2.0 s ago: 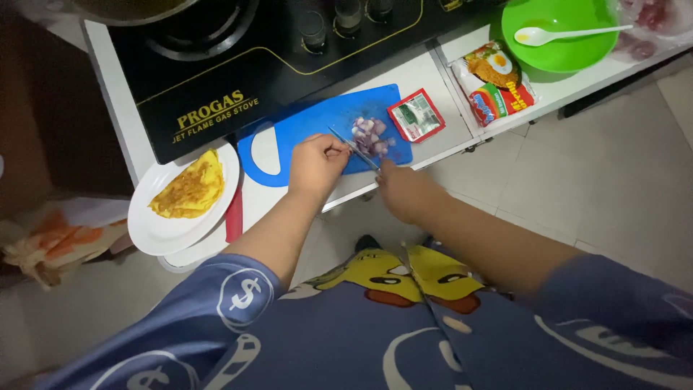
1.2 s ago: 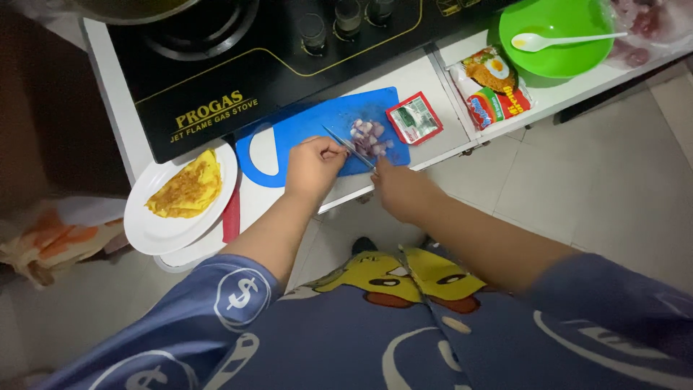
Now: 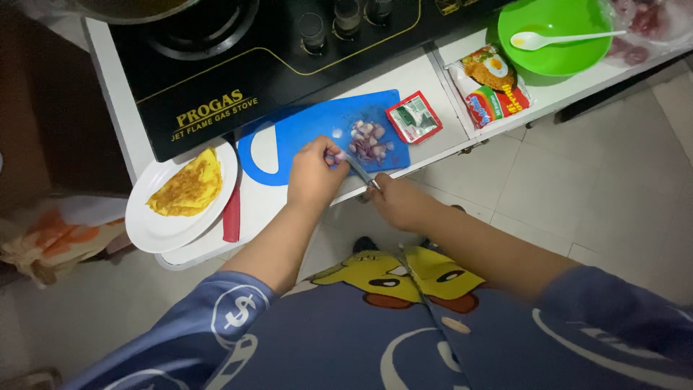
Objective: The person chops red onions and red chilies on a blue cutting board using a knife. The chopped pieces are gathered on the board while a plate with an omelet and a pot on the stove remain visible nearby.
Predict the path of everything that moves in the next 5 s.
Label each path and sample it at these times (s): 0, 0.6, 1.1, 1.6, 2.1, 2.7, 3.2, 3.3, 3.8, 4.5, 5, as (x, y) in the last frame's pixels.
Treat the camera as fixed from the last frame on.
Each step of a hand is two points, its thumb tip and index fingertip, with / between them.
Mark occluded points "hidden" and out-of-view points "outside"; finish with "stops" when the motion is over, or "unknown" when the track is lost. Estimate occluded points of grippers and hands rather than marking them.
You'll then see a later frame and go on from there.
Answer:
right hand: (370, 191)/(378, 193) (377, 188)/(388, 185) (375, 184)/(385, 182) (375, 187)/(384, 184) (376, 188)/(387, 186) (377, 182)/(387, 181) (377, 190)/(387, 188) (375, 187)/(384, 185) (377, 188)/(389, 188) (373, 186)/(385, 185) (381, 191)/(393, 191)

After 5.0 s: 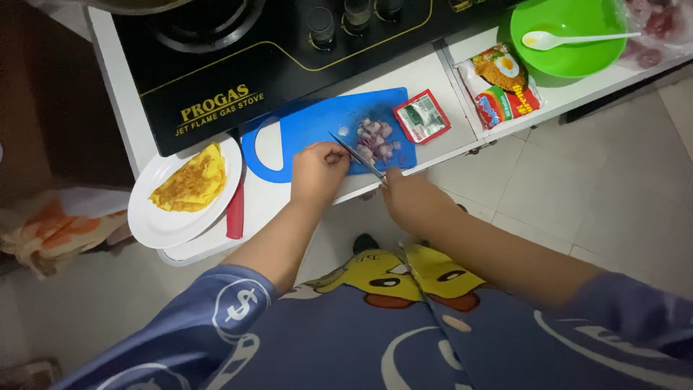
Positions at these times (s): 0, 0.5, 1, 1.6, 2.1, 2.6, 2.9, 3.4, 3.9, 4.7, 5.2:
light blue knife: (368, 165) (362, 162) (366, 166) (358, 159) (363, 168) (359, 163) (357, 161) (353, 158) (353, 161) (367, 165) (394, 150)
right hand: (384, 187)/(397, 187) (377, 184)/(388, 185) (382, 190)/(395, 188) (373, 182)/(383, 180) (376, 188)/(388, 186) (374, 185)/(386, 183) (374, 184)/(386, 183) (368, 181)/(380, 181) (367, 182)/(379, 178) (381, 187)/(394, 185) (407, 174)/(419, 164)

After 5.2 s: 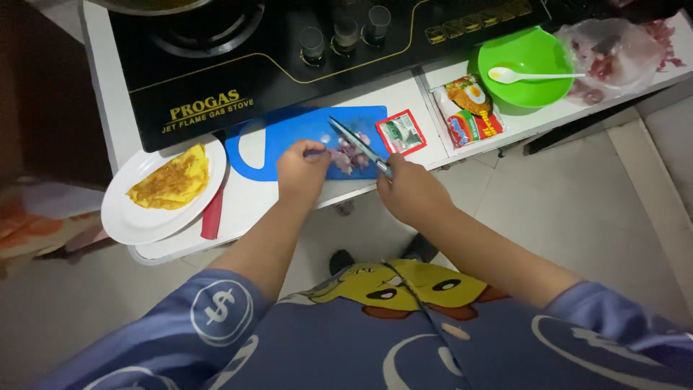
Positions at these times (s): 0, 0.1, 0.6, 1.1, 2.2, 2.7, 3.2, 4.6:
light blue knife: (370, 155) (372, 152) (375, 159) (380, 152) (418, 157) (414, 144) (410, 151) (364, 167)
pile of chopped red onion: (350, 156) (350, 156) (350, 156) (350, 156) (354, 147) (357, 141) (356, 142) (370, 138)
left hand: (330, 155)/(323, 149) (334, 150)/(327, 141) (356, 143)/(354, 140) (323, 141)/(324, 131) (291, 178)/(275, 158) (295, 178)/(278, 159) (293, 179)/(277, 160) (297, 174)/(281, 156)
right hand: (381, 178)/(392, 171) (385, 179)/(396, 169) (386, 181)/(398, 173) (391, 176)/(402, 165) (440, 162)/(434, 153) (449, 148)/(439, 139) (439, 154)/(435, 148) (380, 184)/(383, 183)

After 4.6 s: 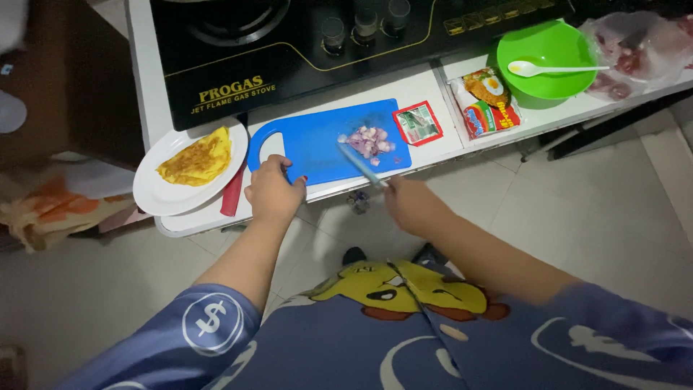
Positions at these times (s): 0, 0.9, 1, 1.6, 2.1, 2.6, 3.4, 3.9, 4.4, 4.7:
light blue knife: (369, 174) (438, 149) (458, 147) outside outside outside outside outside outside outside
black plastic bag of chilies: hidden hidden hidden outside outside (577, 1) (553, 24) (549, 29) (568, 23) (573, 23)
left hand: (303, 182)/(288, 164) (307, 180)/(294, 158) (314, 172)/(302, 151) (570, 95)/(564, 66) outside outside outside/(663, 1) (656, 15)/(638, 5) outside outside
right hand: (386, 191)/(388, 191) (459, 165)/(463, 172) (476, 168)/(481, 172) outside outside outside outside outside outside outside

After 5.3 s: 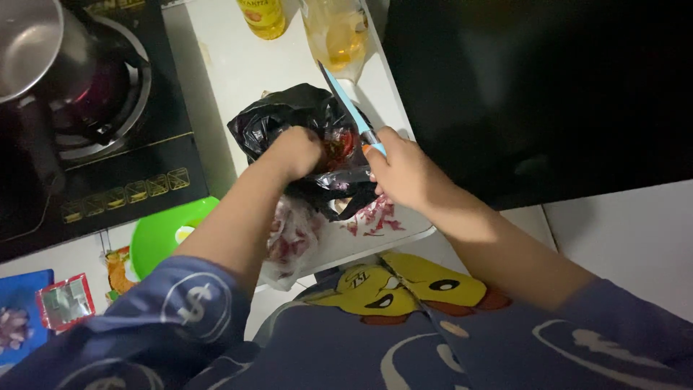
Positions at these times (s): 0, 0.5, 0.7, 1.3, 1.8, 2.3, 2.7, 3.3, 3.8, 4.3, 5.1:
light blue knife: (356, 117) (364, 116) (368, 112) (366, 100) (370, 103) (378, 96) (374, 97) (379, 99) (375, 108) stops
black plastic bag of chilies: (305, 144) (307, 144) (304, 144) (303, 140) (303, 137) (303, 138) (305, 137) (303, 137) (298, 136) (296, 133) (309, 144)
left hand: (317, 146)/(315, 152) (311, 158)/(310, 153) (306, 150)/(305, 146) (323, 138)/(315, 141) (319, 146)/(316, 140) (307, 123)/(316, 130) (275, 105)/(281, 121) (320, 145)/(304, 140) (316, 145)/(311, 137) (312, 141)/(311, 139) (300, 148)/(317, 153)
right hand: (369, 149)/(374, 153) (375, 149)/(381, 156) (377, 147)/(383, 150) (376, 136)/(388, 137) (380, 138)/(390, 140) (387, 134)/(391, 140) (382, 135)/(383, 139) (387, 139)/(394, 143) (385, 144)/(391, 147) (381, 146)/(387, 151) (380, 151)/(376, 155)

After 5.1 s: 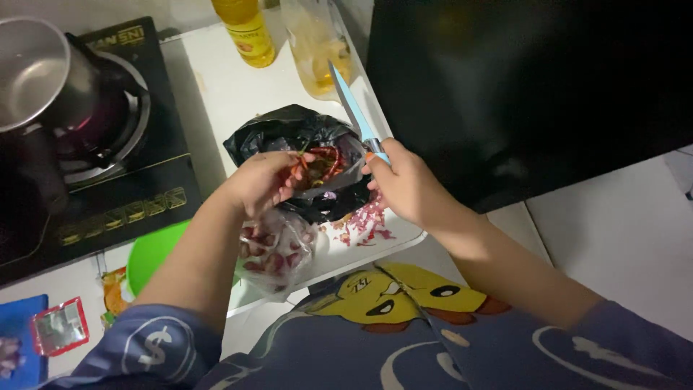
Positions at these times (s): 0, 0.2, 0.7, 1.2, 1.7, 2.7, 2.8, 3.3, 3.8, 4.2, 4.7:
light blue knife: (361, 120) (361, 123) (348, 119) (204, 207) (36, 360) outside outside outside outside outside outside
handful of red chilies: (299, 166) (298, 166) (275, 168) (212, 273) outside outside outside outside outside outside outside
left hand: (294, 158)/(310, 161) (297, 153)/(309, 156) (253, 151)/(266, 143) (181, 270)/(188, 253) outside outside outside outside outside outside outside
right hand: (370, 158)/(367, 162) (371, 162)/(368, 161) (360, 164)/(356, 166) (231, 275)/(235, 247) outside/(93, 387) outside outside outside outside outside outside

